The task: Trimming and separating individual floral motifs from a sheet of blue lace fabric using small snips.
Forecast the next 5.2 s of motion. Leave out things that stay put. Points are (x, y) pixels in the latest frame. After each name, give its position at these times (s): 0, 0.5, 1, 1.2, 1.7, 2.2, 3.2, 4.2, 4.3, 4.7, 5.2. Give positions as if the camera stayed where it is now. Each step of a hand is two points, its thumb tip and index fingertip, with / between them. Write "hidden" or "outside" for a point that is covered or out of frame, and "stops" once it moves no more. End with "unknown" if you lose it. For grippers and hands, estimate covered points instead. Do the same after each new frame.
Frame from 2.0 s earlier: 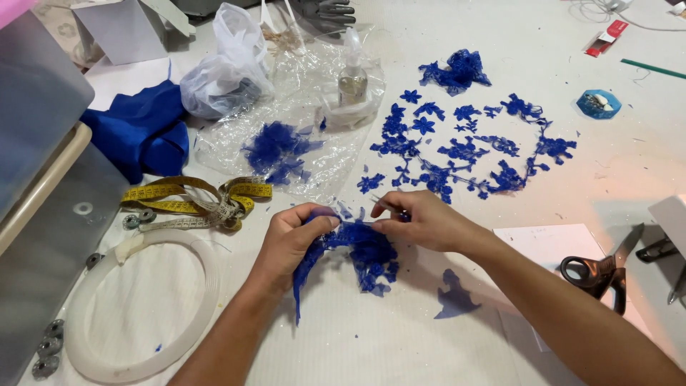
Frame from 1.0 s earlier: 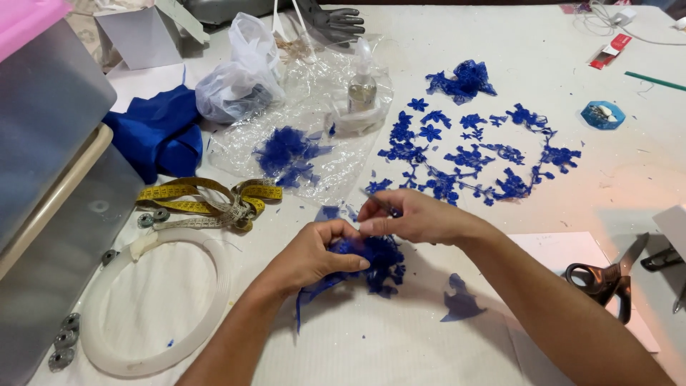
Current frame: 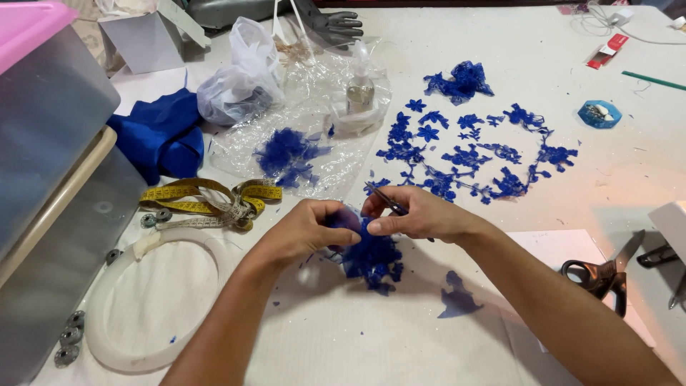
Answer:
blue floral lace sheet: (368, 252) (371, 237) (374, 237) (375, 236) (375, 224) (356, 236) (348, 232) stops
small black thread snips: (392, 205) (401, 186) (402, 181) (405, 179) (408, 173) (408, 217) (370, 223) stops
left hand: (363, 242)/(362, 229) (334, 169)/(339, 187) (381, 232)/(372, 216) (380, 224)/(373, 219) (394, 229)/(383, 227) (348, 198)/(337, 194) (352, 206)/(343, 203) stops
right hand: (367, 225)/(367, 215) (377, 202)/(375, 202) (377, 192)/(370, 185) (381, 185)/(378, 180) (381, 175)/(380, 172) (394, 185)/(378, 206) (371, 207)/(369, 237) stops

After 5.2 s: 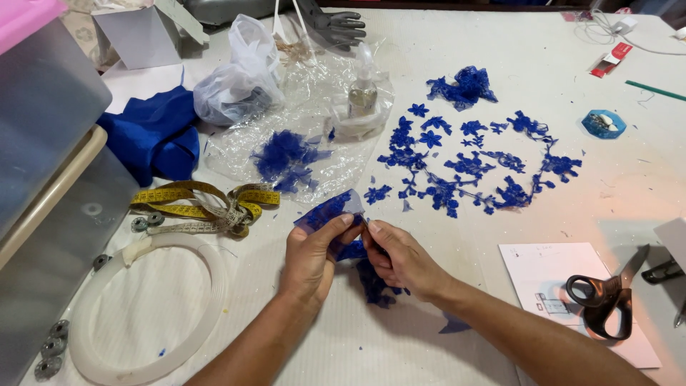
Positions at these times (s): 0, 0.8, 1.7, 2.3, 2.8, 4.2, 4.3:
blue floral lace sheet: (350, 247) (352, 247) (357, 250) (362, 252) stops
small black thread snips: (373, 236) (375, 239) (391, 244) (385, 243) (384, 246) (383, 261) (383, 261)
left hand: (352, 219)/(343, 214) (356, 219)/(345, 212) (354, 223)/(343, 214) (365, 229)/(354, 219) (366, 234)/(358, 221) (364, 248)/(362, 230) (364, 248)/(362, 230)
right hand: (373, 219)/(367, 249) (374, 220)/(365, 250) (381, 222)/(381, 253) (383, 230)/(385, 261) (382, 233)/(388, 260) (384, 248)/(397, 274) (383, 249)/(397, 275)

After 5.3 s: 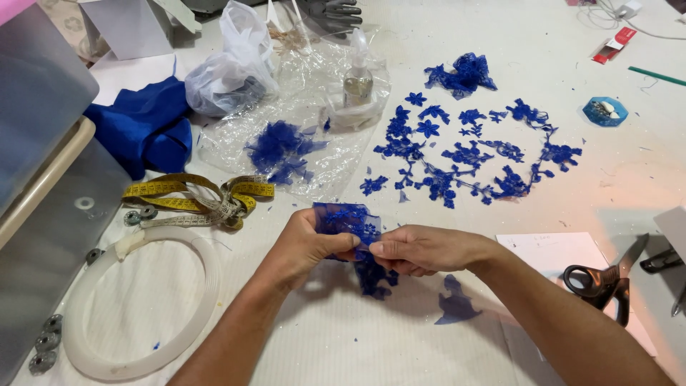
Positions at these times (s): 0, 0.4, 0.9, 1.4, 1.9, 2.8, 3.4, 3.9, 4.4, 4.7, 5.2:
small black thread snips: (374, 254) (373, 250) (370, 239) (369, 234) (368, 232) stops
left hand: (357, 242)/(358, 222) (359, 237)/(357, 219) (357, 228)/(353, 215) (354, 220)/(350, 209) (355, 219)/(350, 210) (354, 214)/(348, 206) stops
right hand: (374, 244)/(390, 268) (373, 238)/(387, 265) (372, 228)/(383, 255) (375, 225)/(381, 253) (372, 223)/(378, 252) (372, 218)/(376, 247) (372, 216)/(375, 245) stops

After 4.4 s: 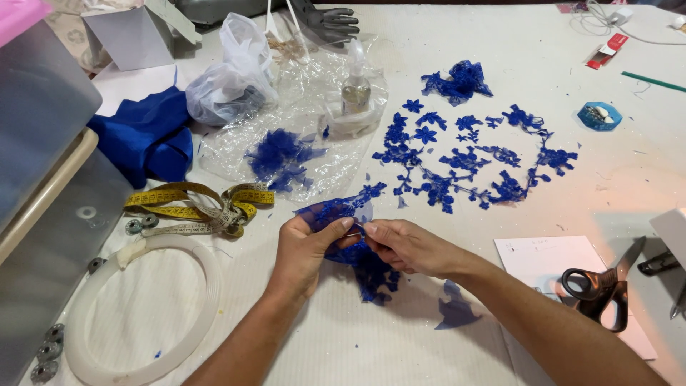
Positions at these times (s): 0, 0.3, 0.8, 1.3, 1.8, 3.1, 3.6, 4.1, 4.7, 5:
left hand: (353, 219)/(347, 212) (353, 220)/(347, 212) (353, 219)/(347, 212) (352, 220)/(348, 211) (353, 221)/(348, 213) (334, 194)/(353, 206) (342, 215)/(327, 201) (363, 236)/(349, 201) (355, 224)/(337, 218) (355, 225)/(338, 219)

